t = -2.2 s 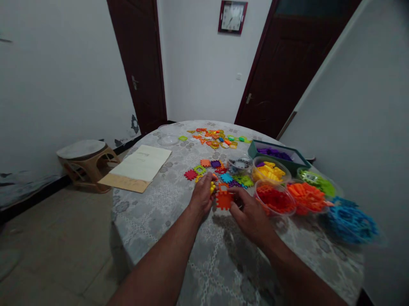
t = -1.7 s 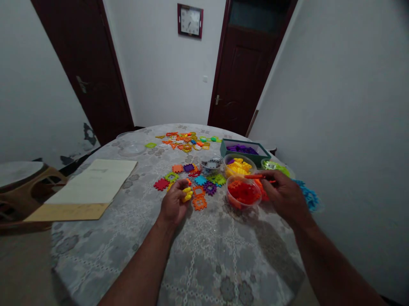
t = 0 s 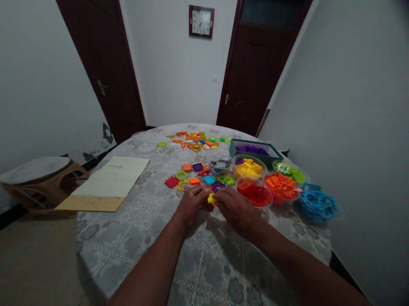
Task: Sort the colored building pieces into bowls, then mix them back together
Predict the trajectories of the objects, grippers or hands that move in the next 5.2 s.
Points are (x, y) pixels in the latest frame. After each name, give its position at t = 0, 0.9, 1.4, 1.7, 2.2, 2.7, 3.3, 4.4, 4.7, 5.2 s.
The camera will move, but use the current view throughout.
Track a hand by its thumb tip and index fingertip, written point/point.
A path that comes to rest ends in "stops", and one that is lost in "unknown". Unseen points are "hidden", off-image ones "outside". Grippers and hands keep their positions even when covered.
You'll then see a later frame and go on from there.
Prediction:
blue toothed square: (209, 179) (209, 179) (209, 179) (209, 179) (209, 179) (209, 179) (209, 184) (181, 171) (178, 173) (175, 173)
solid purple toothed square: (197, 167) (197, 167) (197, 167) (199, 166) hidden hidden hidden (180, 189) (177, 190) (174, 189)
orange ridged piece: (194, 180) (194, 180) (194, 180) (194, 180) (194, 186) (194, 191) (192, 198) stops
left hand: (210, 189)/(208, 195) (174, 184)/(169, 177) (188, 171)/(179, 163) (201, 168)/(197, 160) (202, 177)/(199, 171) (206, 182)/(198, 170) (208, 183)/(203, 176) (182, 173)/(175, 176) (179, 176)/(172, 178) (177, 176)/(171, 176)
right hand: (219, 200)/(213, 199) (197, 211)/(199, 192) (200, 205)/(206, 188) (199, 206)/(200, 192) (195, 211)/(198, 193) (197, 211)/(197, 195) (197, 210)/(197, 198) (208, 206)/(200, 197) (204, 216)/(196, 206) (202, 208)/(199, 209)

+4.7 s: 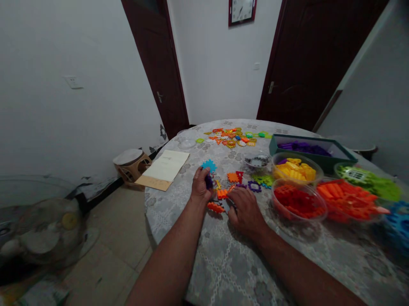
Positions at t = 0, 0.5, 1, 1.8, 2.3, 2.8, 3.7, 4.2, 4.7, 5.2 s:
blue toothed square: (209, 166) (206, 165) (203, 167) (211, 169) (253, 167) outside hidden hidden hidden hidden
gray toothed piece: hidden hidden hidden (217, 185) (216, 182) (217, 181) (215, 178) (218, 181) (247, 163) hidden
left hand: (211, 168)/(206, 170) (210, 169)/(205, 169) (210, 169)/(207, 168) (218, 171)/(218, 169) (221, 171)/(220, 167) (221, 170)/(220, 166) (215, 166)/(217, 165) (218, 169)/(220, 167) (214, 168)/(218, 167) (215, 168)/(224, 165)
right hand: (234, 210)/(226, 199) (232, 202)/(229, 202) (259, 159)/(257, 158) (223, 172)/(220, 169) (261, 174)/(256, 167) outside (353, 216)/(340, 204) (221, 201)/(214, 194) (248, 164)/(245, 163) (227, 179)/(224, 176)

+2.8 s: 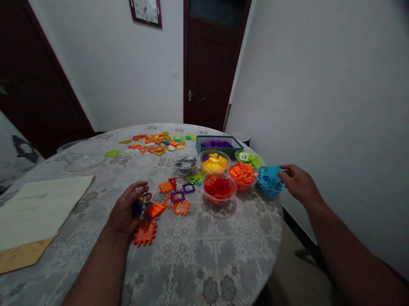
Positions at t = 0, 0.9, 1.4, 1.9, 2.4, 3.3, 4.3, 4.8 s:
small yellow toothed piece: hidden hidden hidden (138, 201) (140, 199) (210, 152) hidden hidden
gray toothed piece: (143, 205) (139, 202) (144, 204) (175, 171) hidden hidden hidden hidden
left hand: (146, 190)/(144, 184) (136, 188)/(140, 184) (141, 189)/(144, 185) (136, 189)/(143, 185) (136, 190)/(149, 181) (131, 186)/(145, 187) (137, 189)/(144, 188) (138, 189)/(143, 188)
right hand: (278, 171)/(277, 167) (247, 188)/(240, 183) (152, 228)/(141, 224) (176, 172)/(174, 172) (156, 197)/(152, 195) (211, 158)/(213, 157) (204, 161)/(207, 157) unknown

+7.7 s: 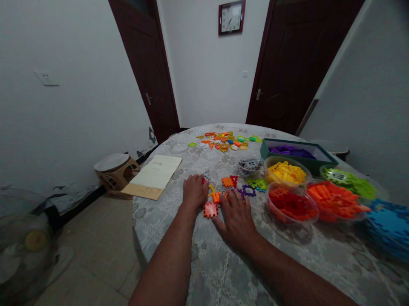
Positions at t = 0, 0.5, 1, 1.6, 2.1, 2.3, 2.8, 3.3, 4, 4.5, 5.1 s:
solid orange toothed square: (210, 209) (217, 205) (223, 202) (225, 203) (230, 198) (233, 194) hidden hidden hidden hidden hidden
orange ridged piece: (217, 197) (226, 205) hidden hidden hidden hidden hidden (237, 213) (238, 214) (308, 187) (319, 190)
orange toothed frame: hidden hidden hidden hidden hidden hidden hidden (225, 208) (219, 195) stops
purple toothed frame: hidden hidden hidden hidden hidden hidden (228, 182) (215, 178) (207, 171) stops
yellow toothed frame: (212, 190) hidden hidden hidden hidden (229, 204) (224, 199) (219, 194) (211, 186) stops
left hand: (210, 183)/(208, 179) (220, 188)/(220, 185) (217, 186)/(214, 185) (224, 195)/(221, 201) (228, 198)/(228, 192) (229, 194)/(228, 190) (231, 190)/(229, 181) (219, 184)/(214, 177) (210, 177)/(205, 172) (212, 177)/(208, 171) (214, 177)/(209, 170)
right hand: (216, 217)/(220, 197) (221, 210)/(225, 194) (223, 209)/(225, 195) (225, 209)/(224, 197) (230, 203)/(227, 192) (233, 198)/(231, 187) (233, 194)/(229, 184) (240, 192)/(234, 185) (235, 219)/(230, 208) (298, 187)/(295, 179) (313, 188)/(310, 180)

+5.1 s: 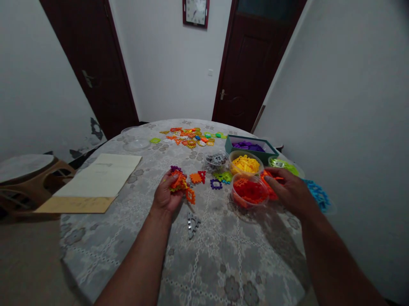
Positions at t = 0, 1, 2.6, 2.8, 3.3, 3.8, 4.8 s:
purple toothed frame: (175, 170) (177, 170) (188, 172) (191, 174) (203, 183) (237, 147) hidden
yellow toothed frame: (180, 187) (182, 187) (187, 191) hidden hidden hidden hidden
left hand: (180, 176)/(174, 170) (181, 178)/(176, 171) (189, 180)/(186, 170) (192, 183)/(191, 172) (199, 191)/(203, 179) (195, 185)/(193, 181) (201, 188)/(201, 182)
right hand: (265, 176)/(263, 170) (274, 173)/(274, 169) unknown

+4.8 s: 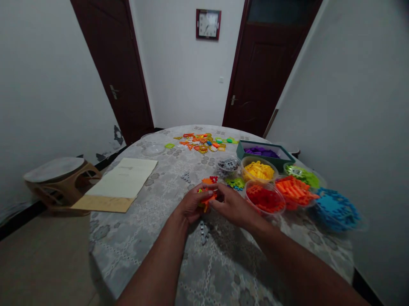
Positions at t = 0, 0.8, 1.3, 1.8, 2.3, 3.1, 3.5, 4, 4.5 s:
red toothed square: hidden (198, 197) (199, 197) (200, 200) (202, 200) hidden hidden (206, 197) (208, 198)
yellow toothed frame: hidden (202, 197) (202, 196) (203, 198) (206, 198) (209, 196) stops
small orange toothed piece: hidden hidden hidden hidden hidden (216, 194) (228, 194) (309, 169) hidden
left hand: (214, 193)/(214, 187) (205, 190)/(204, 183) (206, 190)/(205, 184) (207, 191)/(206, 186) (210, 189)/(207, 185) (216, 195)/(213, 188) (219, 196)/(216, 189) (210, 193)/(209, 185) (211, 195)/(211, 186)
right hand: (213, 201)/(206, 188) (294, 181)/(288, 172) (296, 178)/(292, 174) unknown

